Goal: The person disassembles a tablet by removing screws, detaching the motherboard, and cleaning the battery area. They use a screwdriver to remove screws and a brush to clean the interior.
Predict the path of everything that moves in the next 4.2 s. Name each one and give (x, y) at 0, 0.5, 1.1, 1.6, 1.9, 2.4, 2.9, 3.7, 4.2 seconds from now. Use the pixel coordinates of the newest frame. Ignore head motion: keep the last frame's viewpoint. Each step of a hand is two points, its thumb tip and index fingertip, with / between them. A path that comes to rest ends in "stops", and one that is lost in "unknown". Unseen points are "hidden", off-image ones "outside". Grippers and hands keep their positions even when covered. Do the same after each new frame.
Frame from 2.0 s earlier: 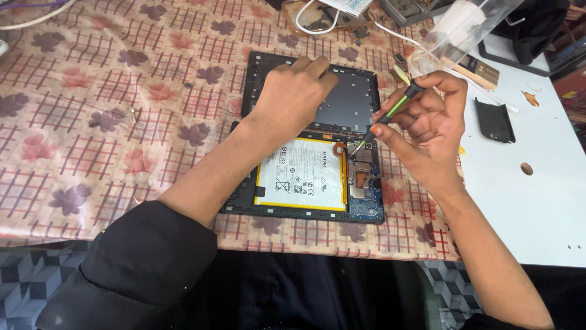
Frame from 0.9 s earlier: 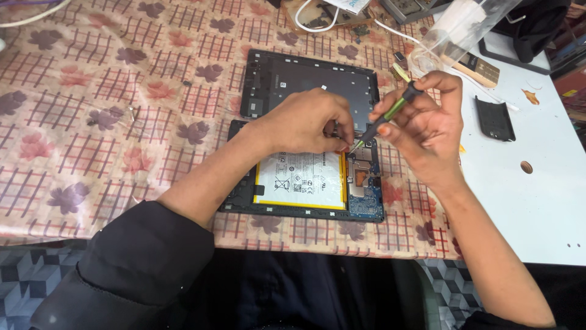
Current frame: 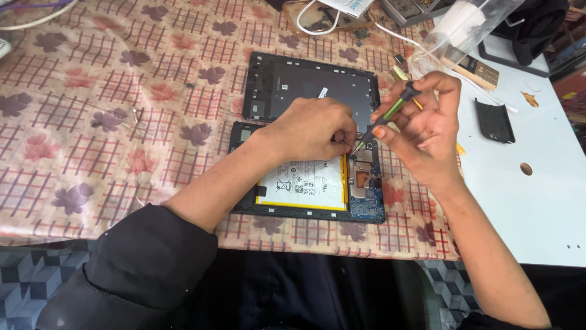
green and black screwdriver: (385, 116) (384, 116) (386, 116) (385, 113) (390, 112) (411, 117) (412, 110) (402, 101) (399, 101)
left hand: (344, 149)/(343, 148) (342, 150)/(342, 149) (344, 150)/(343, 148) (344, 150)/(342, 148) (344, 153)/(346, 150) (342, 134)/(341, 129) (319, 91)/(316, 92) (321, 86)/(322, 83) (323, 86)/(324, 85)
right hand: (379, 131)/(418, 92) (376, 131)/(411, 90) (379, 135)/(416, 85) (378, 130)/(417, 85) (381, 127)/(424, 84) (399, 132)/(441, 83) (400, 124)/(447, 79) (393, 107)/(441, 70) (388, 110)/(434, 75)

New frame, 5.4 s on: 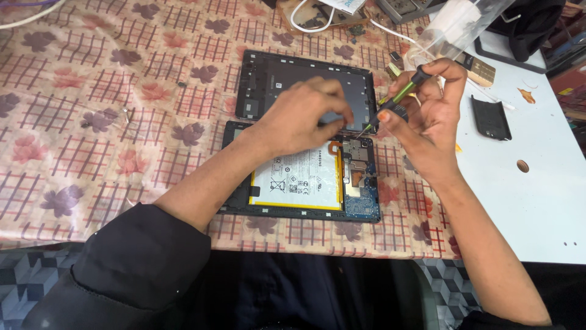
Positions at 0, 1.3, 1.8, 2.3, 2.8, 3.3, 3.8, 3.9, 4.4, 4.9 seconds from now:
green and black screwdriver: (395, 101) (392, 99) (392, 100) (393, 99) (394, 100) (410, 93) (412, 91) (411, 91) (415, 91) (370, 134)
left hand: (340, 128)/(344, 126) (337, 121)/(343, 120) (335, 120)/(342, 119) (337, 123)/(345, 123) (342, 126)/(347, 124) (352, 140)/(349, 138) (348, 141)/(349, 132) (346, 138)/(346, 131) (353, 136)/(351, 122) (322, 86)/(322, 76)
right hand: (385, 114)/(427, 78) (387, 107)/(425, 72) (389, 111)/(426, 75) (387, 106)/(427, 68) (393, 107)/(430, 73) (404, 102)/(450, 68) (407, 98)/(456, 63) (408, 98)/(457, 62) (409, 99)/(457, 62) (363, 145)/(393, 98)

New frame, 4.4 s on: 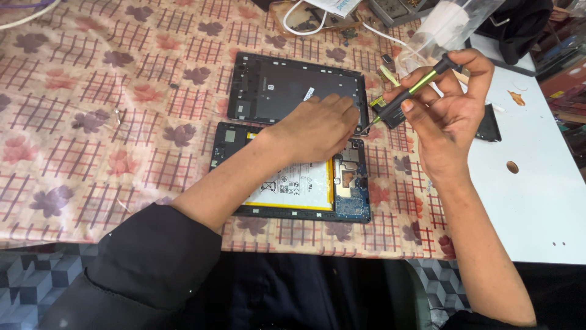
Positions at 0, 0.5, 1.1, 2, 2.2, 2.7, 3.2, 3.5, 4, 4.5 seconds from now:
green and black screwdriver: (407, 93) (363, 136) (363, 138) (361, 154) (364, 153) (364, 153) (365, 147) stops
left hand: (347, 138)/(345, 125) (315, 89)/(315, 79) (314, 99)/(313, 79) (329, 177)/(342, 152) (327, 180)/(340, 156) (328, 179)/(340, 152) (332, 179)/(338, 163) (330, 177)/(334, 171) (327, 172)/(336, 171) (325, 172)/(336, 171)
right hand: (401, 102)/(447, 65) (356, 147)/(385, 100) (359, 149)/(389, 101) (360, 163)/(388, 130) (367, 171)/(394, 129) (366, 179)/(388, 127) (365, 174)/(391, 120) (361, 159)/(389, 115) stops

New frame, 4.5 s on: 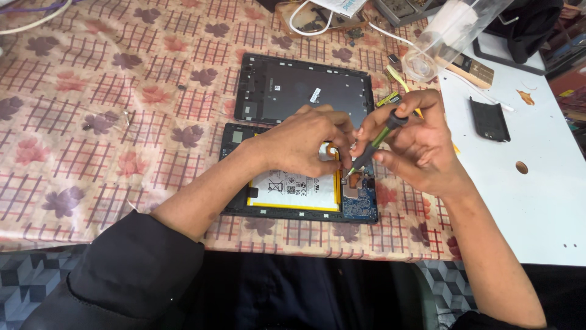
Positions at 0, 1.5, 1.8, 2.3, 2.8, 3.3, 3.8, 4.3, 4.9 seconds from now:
green and black screwdriver: (374, 146) (394, 134) (394, 141) (402, 133) (416, 100) (370, 120) (356, 126) (357, 110) (356, 108)
left hand: (334, 170)/(345, 170) (346, 182)/(345, 171) (346, 178)/(354, 164) (349, 179)/(354, 157) (332, 111)/(325, 104) (324, 120)/(333, 113) (327, 137)/(329, 135) (323, 142)/(325, 135) (324, 145)/(327, 136)
right hand: (372, 158)/(397, 112) (391, 145)/(430, 102) (393, 153)/(427, 103) (402, 145)/(444, 99) (421, 108)/(457, 54) (347, 192)/(340, 128) (346, 185)/(340, 137) (361, 135)/(348, 134) (370, 145)/(352, 133)

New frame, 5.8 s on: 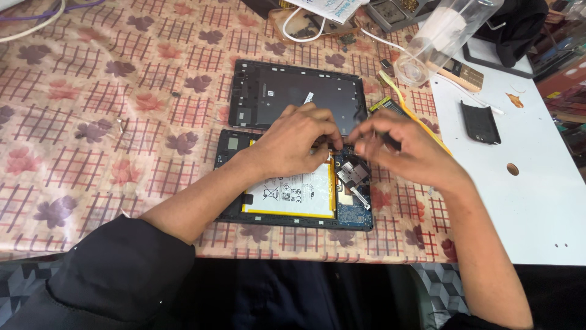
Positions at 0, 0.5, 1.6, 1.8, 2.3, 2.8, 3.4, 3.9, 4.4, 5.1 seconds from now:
green and black screwdriver: (388, 139) (391, 150) (408, 141) (410, 144) (437, 114) (459, 89) (450, 82) (381, 131) (374, 131) (373, 128)
metal shield plate: (353, 175) (364, 161) hidden hidden (423, 121) (428, 127) (422, 122) (431, 127) stops
left hand: (322, 151)/(332, 150) (321, 153)/(330, 151) (325, 152)/(330, 155) (325, 154)/(331, 154) (320, 144)/(328, 147) (320, 143)/(329, 146) (327, 151)/(333, 152) (332, 160)/(327, 153) (331, 160)/(323, 150) (328, 157)/(325, 144)
right hand: (357, 154)/(351, 142) (363, 181)/(359, 163) (375, 159)/(368, 146) (375, 161)/(368, 147) (402, 173)/(406, 164) (437, 120)/(435, 114) (427, 104)/(425, 98) (365, 163)/(356, 148) stops

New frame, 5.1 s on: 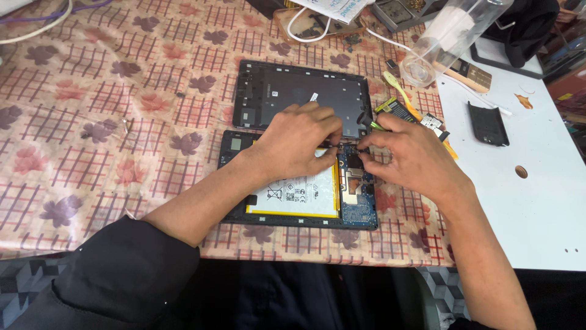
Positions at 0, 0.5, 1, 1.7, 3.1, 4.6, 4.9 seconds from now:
green and black screwdriver: (376, 126) (378, 119) (383, 121) (391, 139) (391, 154) stops
left hand: (331, 155)/(328, 142) (333, 153)/(335, 141) (333, 154)/(334, 144) (334, 155)/(338, 144) (333, 156)/(340, 138) (337, 174)/(338, 168) (336, 174)/(339, 168)
right hand: (365, 162)/(364, 148) (369, 165)/(365, 145) (366, 164)/(364, 149) (376, 190)/(369, 165) (375, 186)/(368, 161) (365, 172)/(377, 158) (365, 172)/(377, 158)

